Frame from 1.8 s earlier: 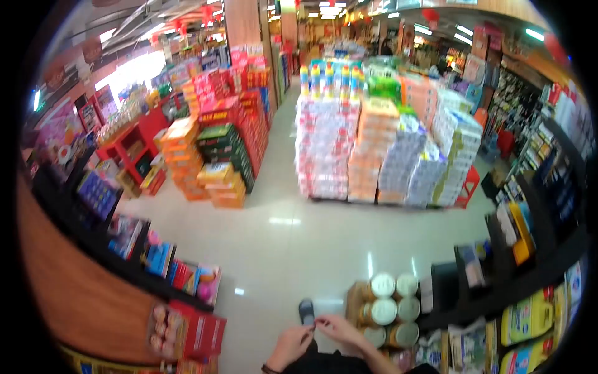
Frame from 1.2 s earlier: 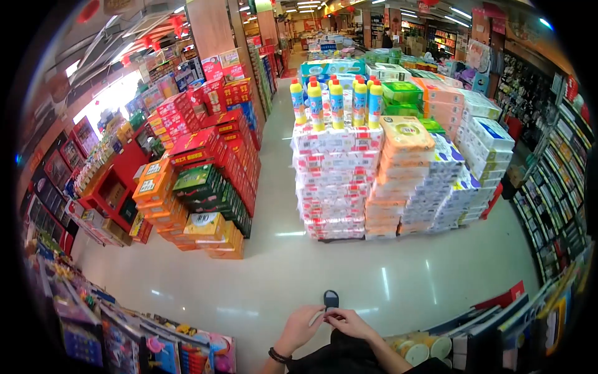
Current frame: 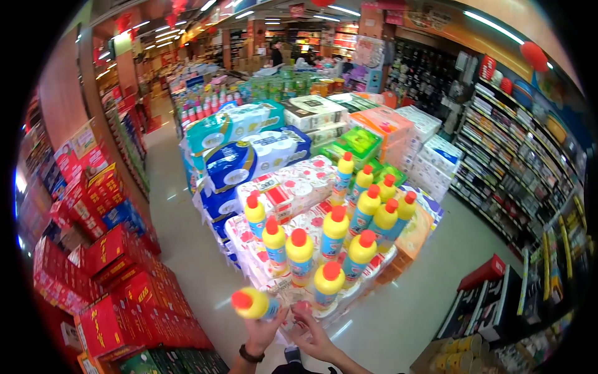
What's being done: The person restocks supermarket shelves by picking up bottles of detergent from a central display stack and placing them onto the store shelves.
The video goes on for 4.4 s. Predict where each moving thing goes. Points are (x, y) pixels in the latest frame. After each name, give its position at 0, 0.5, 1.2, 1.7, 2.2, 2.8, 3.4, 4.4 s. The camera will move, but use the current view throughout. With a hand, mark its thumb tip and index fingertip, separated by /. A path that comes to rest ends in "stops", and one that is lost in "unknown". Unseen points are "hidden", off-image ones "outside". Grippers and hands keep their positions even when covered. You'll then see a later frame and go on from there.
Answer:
yellow detergent bottle with red cap: (258, 305) outside outside hidden hidden hidden hidden hidden
left hand: (289, 314)/(272, 297) outside outside unknown
right hand: (290, 338)/(293, 310) outside outside unknown

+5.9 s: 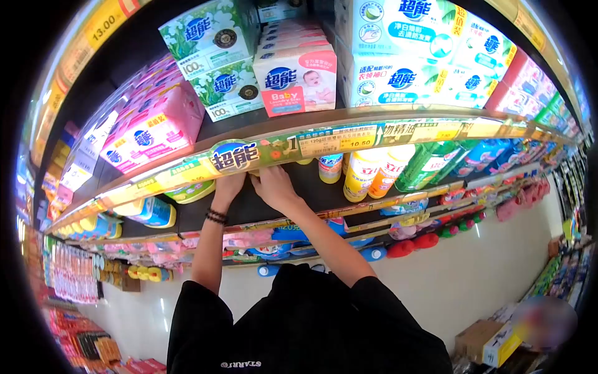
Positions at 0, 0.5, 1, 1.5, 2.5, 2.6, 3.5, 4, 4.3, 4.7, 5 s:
left hand: (246, 164)/(243, 151) (239, 142)/(235, 134) (251, 152)/(237, 146) (213, 340)/(210, 335) unknown
right hand: (252, 177)/(256, 160) (368, 347)/(357, 351) outside (188, 335)/(181, 334) (124, 313)/(127, 314) (123, 315)/(125, 316) (84, 310)/(88, 315) (69, 311)/(71, 313) (65, 305)/(66, 307) (62, 304)/(62, 304) (61, 303)/(62, 303)

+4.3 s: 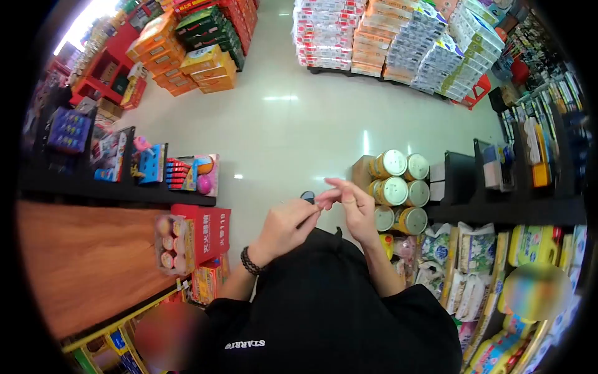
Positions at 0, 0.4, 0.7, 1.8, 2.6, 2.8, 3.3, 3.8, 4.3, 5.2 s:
yellow detergent bottle with red cap: hidden hidden outside outside outside outside (290, 5) (236, 45) (271, 163) outside
left hand: (316, 214)/(319, 209) (321, 100)/(328, 88) (312, 47)/(315, 47) outside outside outside (282, 11)/(290, 12) (228, 38)/(232, 49) (264, 149)/(271, 178) outside
right hand: (338, 191)/(325, 182) (315, 93)/(309, 77) (303, 33)/(302, 34) outside outside outside (281, 5)/(290, 6) (242, 47)/(243, 59) (270, 150)/(274, 178) outside

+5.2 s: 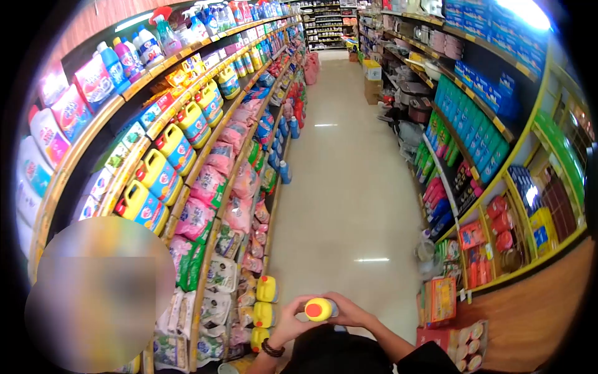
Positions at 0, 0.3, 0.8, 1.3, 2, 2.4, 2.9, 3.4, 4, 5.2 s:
yellow detergent bottle with red cap: (320, 309) (306, 222) (297, 135) (288, 88) (268, 62) (249, 59) hidden hidden hidden hidden
left hand: (326, 321)/(317, 299) (309, 233)/(304, 215) (299, 144)/(296, 134) (288, 96)/(288, 87) (273, 68)/(268, 67) (250, 63)/(244, 63) (237, 76)/(235, 77) (240, 73)/(237, 73) (287, 89)/(284, 91) (333, 179)/(332, 185)
right hand: (324, 321)/(320, 298) (313, 240)/(308, 221) (297, 159)/(298, 150) (291, 104)/(289, 97) (274, 71)/(270, 65) (253, 66)/(250, 64) (247, 73)/(242, 71) (247, 70)/(244, 68) (279, 92)/(282, 97) (318, 185)/(325, 191)

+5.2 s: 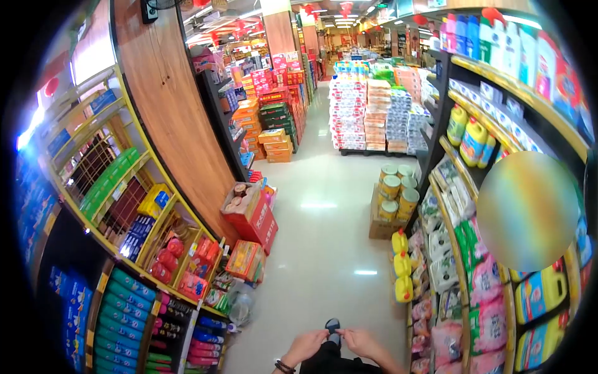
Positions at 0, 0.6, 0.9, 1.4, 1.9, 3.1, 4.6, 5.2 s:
yellow detergent bottle with red cap: hidden hidden hidden (337, 68) (337, 68) (342, 66) (340, 108) (316, 171)
left hand: (325, 332)/(328, 333) (336, 211)/(337, 211) (330, 174)/(330, 176) (325, 136)/(326, 137) (332, 105)/(332, 106) (349, 76)/(346, 73) (345, 122)/(350, 127) (318, 178)/(318, 188)
right hand: (346, 330)/(338, 331) (338, 216)/(332, 215) (338, 167)/(330, 173) (332, 133)/(327, 138) (337, 110)/(335, 113) (353, 88)/(353, 89) (347, 129)/(345, 138) (328, 196)/(324, 211)

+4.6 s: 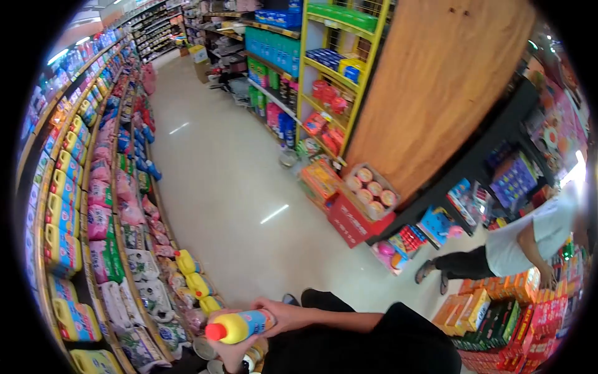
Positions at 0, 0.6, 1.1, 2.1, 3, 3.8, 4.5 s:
yellow detergent bottle with red cap: (241, 325) (192, 142) (165, 116) (133, 76) (101, 76) hidden hidden
left hand: (259, 335)/(228, 313) (206, 164)/(197, 152) (175, 125)/(169, 127) (138, 84)/(132, 88) (101, 88)/(98, 91) (98, 91)/(94, 92) (151, 98)/(153, 100)
right hand: (264, 337)/(251, 311) (211, 189)/(209, 177) (185, 141)/(185, 139) (142, 90)/(143, 91) (106, 88)/(103, 89) (108, 89)/(108, 89) (120, 90)/(122, 89)

